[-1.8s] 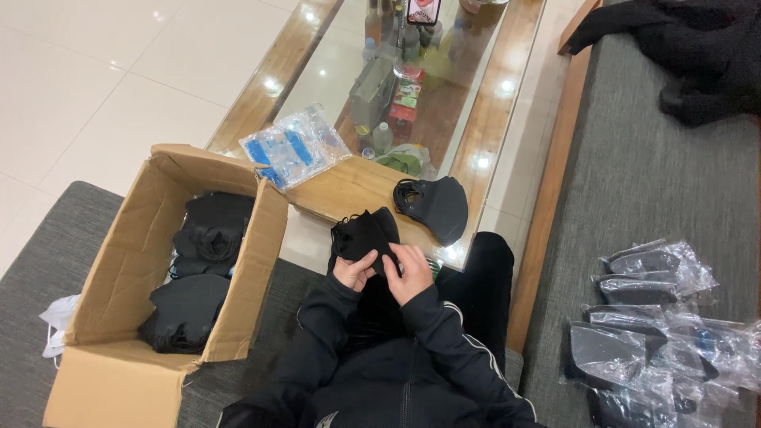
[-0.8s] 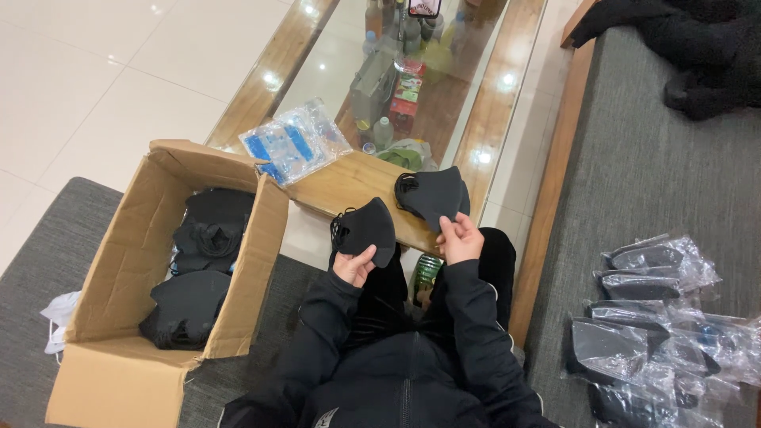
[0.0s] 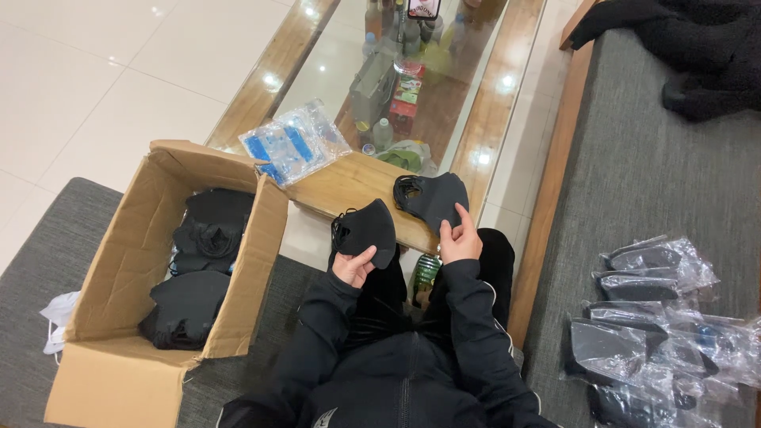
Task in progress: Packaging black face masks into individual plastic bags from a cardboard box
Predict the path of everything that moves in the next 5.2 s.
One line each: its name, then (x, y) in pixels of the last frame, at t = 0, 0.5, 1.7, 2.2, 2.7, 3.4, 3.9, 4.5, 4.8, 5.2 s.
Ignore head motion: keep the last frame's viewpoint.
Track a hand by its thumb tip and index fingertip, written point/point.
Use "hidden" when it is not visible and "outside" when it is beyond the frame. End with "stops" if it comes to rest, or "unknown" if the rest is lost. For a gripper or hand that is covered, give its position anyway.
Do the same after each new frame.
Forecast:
small bunch of black face masks: (365, 232) (367, 232) (376, 244) (367, 233) (367, 240) (368, 231) (368, 231) (368, 232) (367, 230) (375, 235)
black face mask: hidden hidden (378, 241) (372, 227) (373, 221) (434, 198) (436, 199) (436, 198) (435, 198) hidden
left hand: (376, 246)/(364, 227) (378, 246)/(369, 229) (391, 254)/(385, 241) (380, 247)/(372, 232) (380, 249)/(371, 232) (378, 246)/(368, 228) (378, 247)/(368, 229) (378, 246)/(369, 228) (377, 245)/(370, 231) (381, 250)/(375, 237)
right hand: (445, 223)/(455, 206) (421, 226)/(426, 211) (402, 231)/(403, 219) (390, 246)/(391, 237) (398, 239)/(392, 233) (450, 218)/(459, 209) (454, 218)/(471, 205) (441, 220)/(449, 206) (444, 221)/(454, 205) (391, 245)/(402, 219)

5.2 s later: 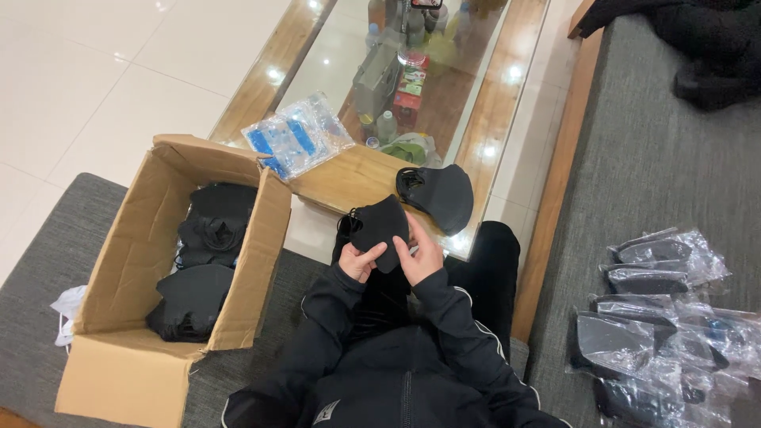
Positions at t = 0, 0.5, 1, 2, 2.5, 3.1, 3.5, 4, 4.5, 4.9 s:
black face mask: hidden (384, 234) (380, 223) (440, 189) (440, 185) (438, 189) (438, 189) hidden hidden hidden
right hand: (396, 238)/(407, 212) (404, 225)/(407, 205) (395, 238)/(398, 229) (452, 208)/(461, 200) (451, 209)/(471, 188) (445, 211)/(453, 195) (448, 213)/(461, 193) (397, 240)/(407, 211) (406, 231)/(413, 207) (402, 227)/(403, 209)

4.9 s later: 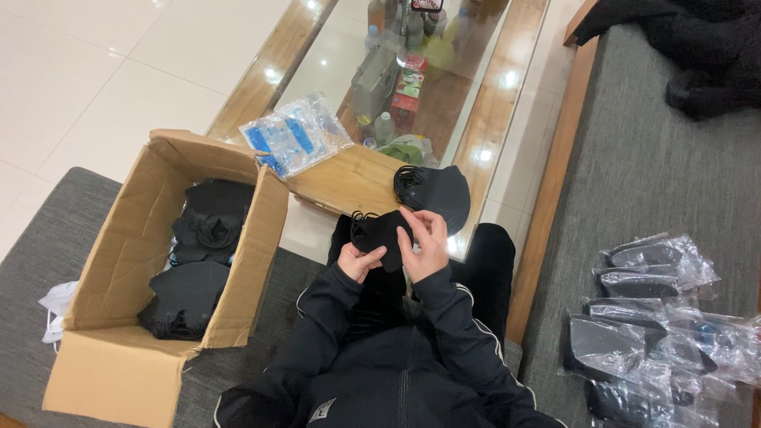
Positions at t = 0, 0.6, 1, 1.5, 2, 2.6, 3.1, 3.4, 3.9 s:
small bunch of black face masks: (380, 235) (378, 236) (371, 225) (369, 224) (371, 225) (369, 224) (369, 227) (379, 228) (380, 236)
black face mask: (383, 233) (380, 233) (376, 219) (436, 188) (438, 192) (437, 191) (438, 189) hidden hidden
left hand: (388, 249)/(384, 239) (387, 247)/(383, 238) (381, 242)/(376, 232) (376, 239)/(371, 228) (378, 239)/(373, 227) (375, 240)/(370, 230) (377, 238)/(371, 227) (382, 244)/(376, 237) (390, 249)/(383, 242)
right hand: (401, 227)/(402, 209) (394, 231)/(393, 224) (394, 237)/(392, 230) (447, 209)/(452, 204) (454, 209)/(466, 197) (453, 211)/(461, 198) (433, 214)/(438, 201) (396, 234)/(401, 213) (400, 228)/(398, 210)

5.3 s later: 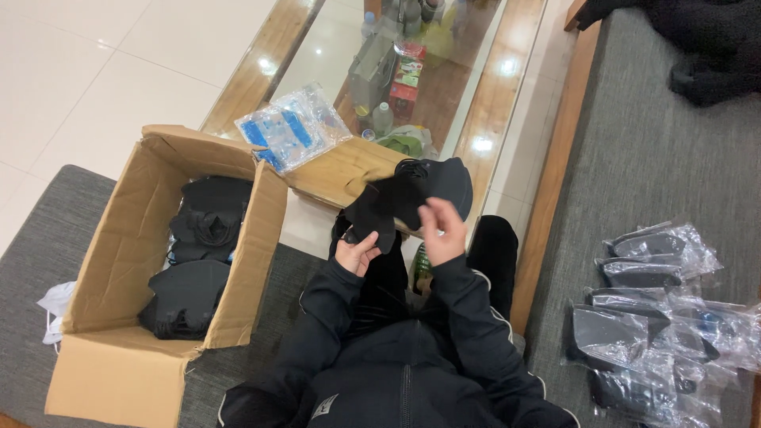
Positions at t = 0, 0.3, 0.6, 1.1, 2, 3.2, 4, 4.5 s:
stack of black face masks: (442, 184) (442, 184) (442, 184) (442, 184) (442, 184) (442, 184) (433, 194) (421, 202)
small bunch of black face masks: (369, 219) (366, 217) (366, 217) (366, 215) (369, 217) (446, 186) hidden hidden
black face mask: (401, 200) (442, 185) (441, 185) (439, 185) (440, 186) hidden hidden hidden
left hand: (378, 234)/(370, 227) (376, 231)/(371, 224) (375, 233)/(369, 223) (374, 232)/(367, 220) (377, 235)/(373, 232) (378, 234)/(375, 218) (377, 234)/(374, 220) (401, 217)/(372, 176)
right hand: (423, 208)/(426, 199) (458, 199)/(462, 196) (461, 197)/(469, 188) (458, 199)/(467, 187) (413, 217)/(405, 212) (464, 195)/(473, 189) (437, 200)/(464, 192) (426, 212)/(446, 198)

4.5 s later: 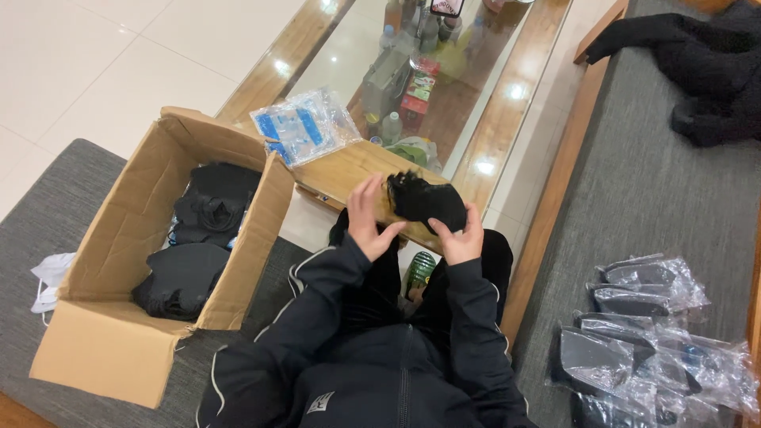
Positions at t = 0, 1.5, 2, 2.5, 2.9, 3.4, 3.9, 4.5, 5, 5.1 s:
stack of black face masks: (429, 204) (430, 217) (432, 219) (416, 220) (409, 221) (411, 223) (448, 218) stops
stack of clear plastic bags with blue print: (306, 126) (306, 126) (306, 126) (306, 126) (306, 126) (306, 126) (306, 126) (333, 145) (327, 141) (321, 139)
left hand: (406, 220)/(382, 176) (403, 220)/(411, 212) (404, 220)/(420, 207) (414, 221)/(388, 187) (410, 217)/(403, 205) (415, 212)/(407, 206) (372, 164)/(344, 129) (362, 179)/(355, 163) (327, 156)/(325, 159) (316, 155)/(315, 156)
right hand: (430, 218)/(450, 207) (437, 225)/(444, 209) (438, 229)/(447, 209) (421, 234)/(430, 219) (418, 235)/(436, 214) (412, 233)/(423, 214) (451, 220)/(462, 216) stops

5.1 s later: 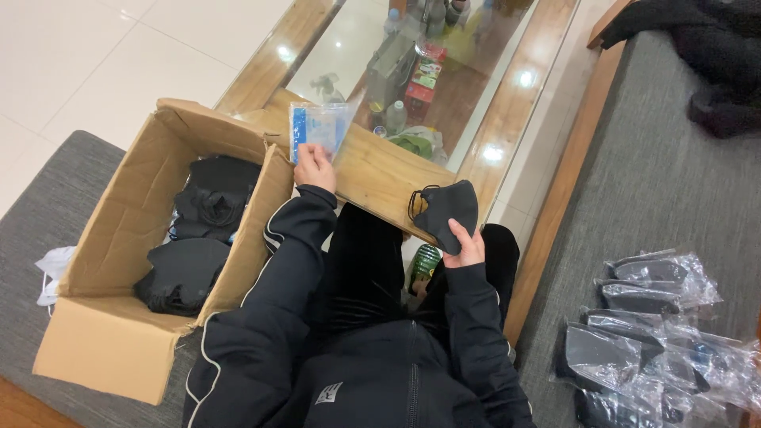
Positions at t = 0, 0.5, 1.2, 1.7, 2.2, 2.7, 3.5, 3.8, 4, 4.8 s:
stack of black face masks: (448, 213) (447, 211) (446, 212) (446, 212) (445, 212) (444, 212) (464, 214) (497, 215) (468, 211) (446, 219)
stack of clear plastic bags with blue print: (321, 131) (328, 134) (325, 135) (331, 135) (330, 136) (333, 135) (338, 138) stops
clear plastic bag with blue print: hidden hidden hidden hidden hidden (342, 135) (388, 180) (394, 186) (393, 184) (408, 171)
left hand: (316, 147)/(315, 148) (345, 157)/(333, 142) (343, 158)/(337, 152) (339, 161)/(342, 163) (336, 160)/(339, 161) (361, 164)/(335, 128) (415, 241)/(424, 205) (418, 230)/(418, 220) (415, 209)/(407, 199) (419, 204)/(421, 203)
right hand: (450, 216)/(462, 213) (450, 216)/(460, 213) (448, 215)/(458, 213) (448, 215)/(459, 213) (447, 216)/(458, 216) (446, 216)/(457, 212) (465, 213)/(477, 212) (495, 217)/(509, 215) (466, 218)/(483, 210) (441, 216)/(458, 218)

